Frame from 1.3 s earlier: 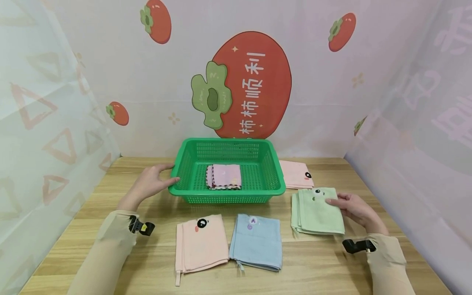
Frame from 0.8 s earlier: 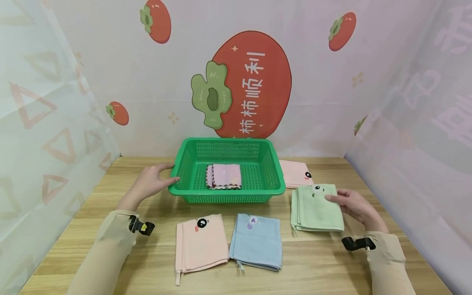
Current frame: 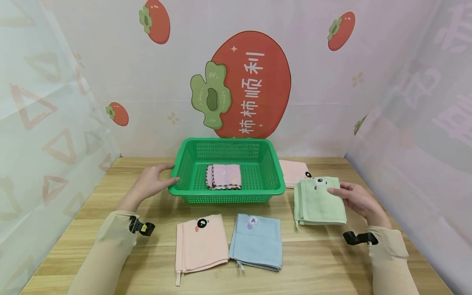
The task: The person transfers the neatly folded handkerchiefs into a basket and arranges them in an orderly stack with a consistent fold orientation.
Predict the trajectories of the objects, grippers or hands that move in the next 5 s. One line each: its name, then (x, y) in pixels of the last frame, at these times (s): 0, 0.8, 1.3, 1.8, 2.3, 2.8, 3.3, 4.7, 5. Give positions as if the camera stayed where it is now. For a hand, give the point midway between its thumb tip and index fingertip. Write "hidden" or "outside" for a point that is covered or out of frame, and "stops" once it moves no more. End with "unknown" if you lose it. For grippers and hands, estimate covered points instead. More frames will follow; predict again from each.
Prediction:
light green folded handkerchief: (321, 201) (323, 193) (323, 188) (321, 182) (314, 175) (310, 169) (302, 165) (279, 160) (273, 158)
right hand: (331, 189) (334, 180) (332, 176) (328, 170) (322, 162) (320, 156) (310, 151) (287, 147) (281, 145)

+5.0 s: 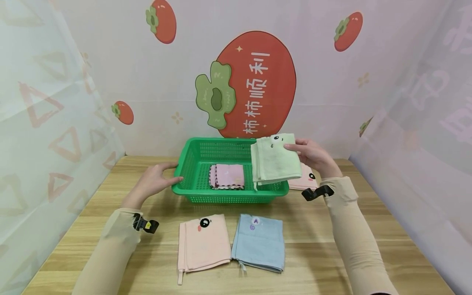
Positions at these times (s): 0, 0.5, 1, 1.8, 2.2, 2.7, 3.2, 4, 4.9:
light green folded handkerchief: (277, 159) (271, 158) (264, 158) (255, 157) (249, 155) (243, 156) (236, 156) (230, 162) (225, 166)
right hand: (285, 146) (278, 145) (272, 144) (262, 144) (257, 142) (250, 142) (243, 143) (237, 149) (231, 154)

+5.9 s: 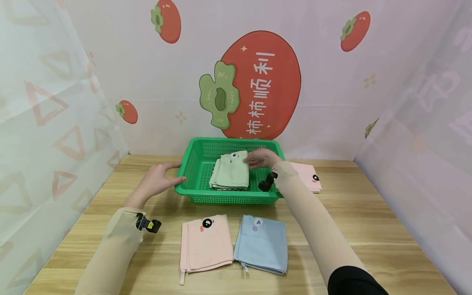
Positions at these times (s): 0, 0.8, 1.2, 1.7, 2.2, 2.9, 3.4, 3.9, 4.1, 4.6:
right hand: (243, 159) (247, 159) (249, 159) (252, 157) (253, 154) (258, 150) (263, 147) (269, 145) (273, 145) (284, 146)

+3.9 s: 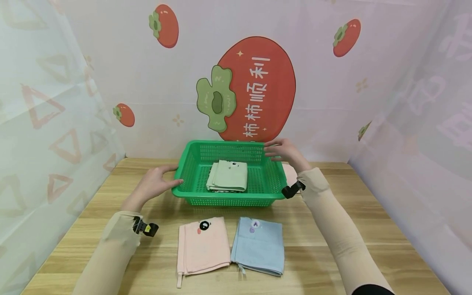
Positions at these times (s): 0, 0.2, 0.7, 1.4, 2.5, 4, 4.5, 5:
right hand: (265, 147) (269, 147) (280, 148) (293, 150) (311, 162) (316, 179) (313, 181) (312, 183)

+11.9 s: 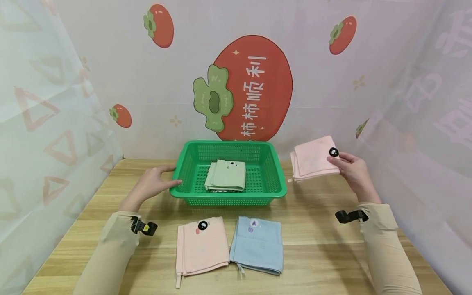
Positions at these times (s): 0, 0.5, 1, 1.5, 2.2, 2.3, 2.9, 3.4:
pink folded handkerchief with black badge: (315, 158) (315, 155) (309, 151) (302, 149) (290, 148) (288, 148) (283, 148) (278, 149)
right hand: (334, 157) (332, 154) (328, 150) (319, 147) (306, 146) (305, 146) (299, 145) (292, 146)

